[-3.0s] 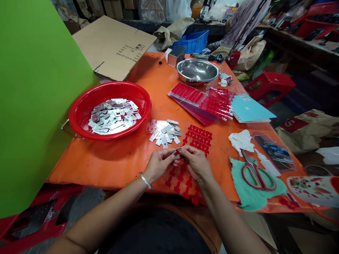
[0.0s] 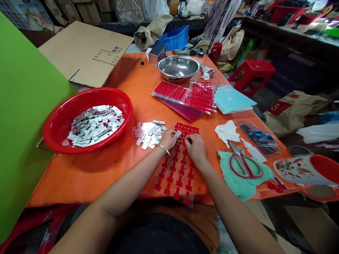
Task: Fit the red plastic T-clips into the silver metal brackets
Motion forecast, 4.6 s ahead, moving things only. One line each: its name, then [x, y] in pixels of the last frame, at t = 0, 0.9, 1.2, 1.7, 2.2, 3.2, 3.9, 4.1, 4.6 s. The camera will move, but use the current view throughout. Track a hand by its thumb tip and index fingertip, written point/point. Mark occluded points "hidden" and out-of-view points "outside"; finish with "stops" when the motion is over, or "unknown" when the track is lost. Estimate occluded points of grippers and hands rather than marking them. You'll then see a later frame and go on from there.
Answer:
silver metal bracket: [177, 134] [172, 147] [170, 148] [170, 149] [170, 149] [172, 151] [156, 156] hidden hidden
red T-clip: hidden [174, 149] [172, 150] [172, 150] [172, 150] [173, 150] [157, 155] hidden hidden
left hand: [180, 135]/[179, 135] [176, 154]/[177, 147] [177, 154]/[177, 148] [173, 155]/[176, 148] [176, 153]/[177, 148] [176, 152]/[177, 150] [158, 158]/[161, 154] [106, 137]/[110, 127] [106, 150]/[112, 142]
right hand: [187, 139]/[185, 141] [175, 148]/[179, 146] [173, 150]/[177, 148] [172, 150]/[177, 148] [172, 150]/[176, 149] [177, 147]/[177, 148] [159, 153]/[158, 154] [147, 146]/[148, 148] [132, 133]/[136, 128]

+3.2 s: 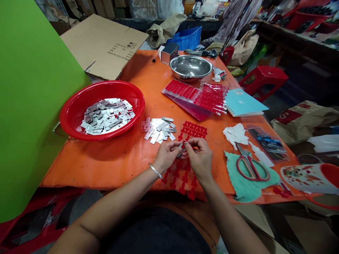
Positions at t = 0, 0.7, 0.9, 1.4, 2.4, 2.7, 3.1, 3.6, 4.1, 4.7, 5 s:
silver metal bracket: [182, 146] [166, 149] hidden hidden hidden hidden hidden hidden hidden hidden hidden
red T-clip: [183, 145] [167, 148] hidden hidden hidden hidden hidden hidden hidden hidden hidden
silver metal bracket: hidden hidden hidden hidden [150, 148] [151, 147] [153, 145] [188, 140] [193, 136] [196, 136] [189, 148]
red T-clip: hidden hidden hidden hidden hidden hidden hidden hidden hidden [207, 140] [194, 150]
left hand: [187, 147]/[187, 145] [169, 151]/[171, 148] [122, 126]/[125, 117] [121, 138]/[127, 131] [148, 147]/[149, 149] [150, 148]/[151, 149] [151, 146]/[153, 145] [191, 139]/[189, 140] [197, 136]/[194, 135] [199, 138]/[197, 136] [192, 153]/[192, 148]
right hand: [187, 142]/[187, 144] [170, 146]/[168, 148] [157, 140]/[157, 141] [141, 127]/[145, 122] [156, 151]/[151, 145] [156, 151]/[151, 145] [177, 143]/[174, 141] [201, 141]/[200, 141] [202, 141]/[198, 142] [208, 141]/[211, 142] [194, 149]/[199, 149]

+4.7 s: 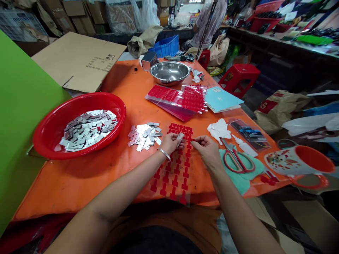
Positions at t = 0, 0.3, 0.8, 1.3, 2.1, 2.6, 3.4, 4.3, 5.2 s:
silver metal bracket: [180, 138] [173, 151] [165, 157] [165, 157] [167, 155] [167, 157] [161, 161] hidden hidden
red T-clip: [190, 140] [177, 152] [168, 160] [168, 159] [167, 157] [168, 158] [163, 160] hidden hidden
silver metal bracket: hidden hidden hidden hidden hidden hidden hidden [139, 146] [137, 161]
left hand: [183, 139]/[181, 137] [177, 156]/[176, 150] [170, 162]/[171, 156] [171, 162]/[171, 156] [170, 159]/[169, 155] [170, 159]/[170, 156] [166, 163]/[168, 160] [116, 148]/[123, 144] [136, 161]/[137, 161]
right hand: [191, 141]/[195, 141] [177, 151]/[183, 150] [168, 157]/[173, 155] [168, 157]/[172, 156] [170, 157]/[171, 157] [171, 154]/[173, 154] [163, 156]/[165, 159] [140, 145]/[140, 142] [142, 165]/[137, 159]

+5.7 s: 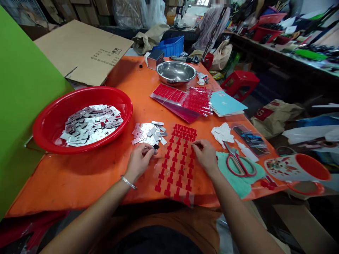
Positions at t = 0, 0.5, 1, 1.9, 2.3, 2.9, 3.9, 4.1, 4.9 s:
silver metal bracket: [155, 147] [168, 134] [172, 124] [170, 134] [163, 157] [163, 157] [163, 157] [164, 157] hidden
red T-clip: hidden hidden hidden [180, 140] [165, 159] [164, 159] [165, 156] [165, 155] hidden
left hand: [155, 150]/[153, 150] [168, 133]/[169, 132] [172, 124]/[172, 124] [172, 137]/[172, 134] [167, 161]/[167, 156] [168, 161]/[169, 156] [166, 159]/[167, 157] [167, 160]/[168, 157] [115, 139]/[121, 130]
right hand: [193, 144]/[192, 145] [182, 131]/[179, 133] [180, 131]/[178, 132] [181, 140]/[185, 139] [165, 157]/[170, 156] [165, 158]/[169, 156] [169, 154]/[169, 156] [168, 154]/[168, 156] [155, 142]/[154, 143]

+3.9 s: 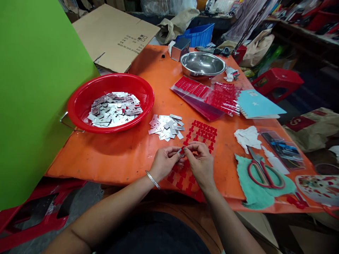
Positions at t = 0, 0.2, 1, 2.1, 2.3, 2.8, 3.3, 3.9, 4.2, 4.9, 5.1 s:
silver metal bracket: hidden hidden hidden [165, 146] [165, 150] [166, 152] [183, 149] [194, 134] [196, 128] [189, 143] [180, 155]
red T-clip: hidden hidden hidden hidden hidden hidden hidden hidden hidden [197, 147] [184, 158]
left hand: [184, 153]/[185, 151] [185, 153]/[186, 151] [138, 125]/[145, 118] [163, 148]/[166, 147] [161, 149]/[163, 149] [164, 150]/[164, 151] [189, 153]/[182, 153] [195, 134]/[195, 134] [200, 129]/[199, 128] [195, 148]/[194, 142] [187, 162]/[185, 155]
right hand: [187, 148]/[187, 150] [186, 148]/[187, 150] [173, 134]/[171, 135] [178, 150]/[172, 140] [171, 152]/[166, 145] [172, 150]/[168, 151] [209, 132]/[205, 132] [204, 131]/[203, 130] [206, 132]/[203, 132] [199, 146]/[203, 146] [185, 156]/[189, 155]

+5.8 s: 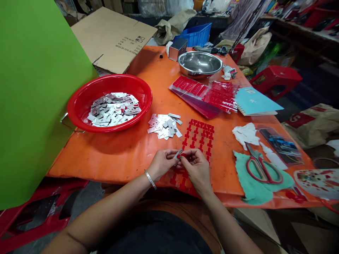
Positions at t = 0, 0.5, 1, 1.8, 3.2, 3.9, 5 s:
silver metal bracket: hidden hidden hidden hidden hidden [162, 140] [186, 129]
left hand: [185, 160]/[184, 154] [186, 159]/[185, 153] [183, 156]/[185, 153] [183, 157]/[187, 153] [116, 113]/[120, 107] [160, 142]/[162, 142] [184, 131]/[184, 132]
right hand: [181, 155]/[186, 154] [180, 155]/[185, 155] [182, 156]/[184, 156] [185, 150]/[187, 152] [168, 126]/[170, 126] [171, 142]/[169, 133] [212, 132]/[209, 132]

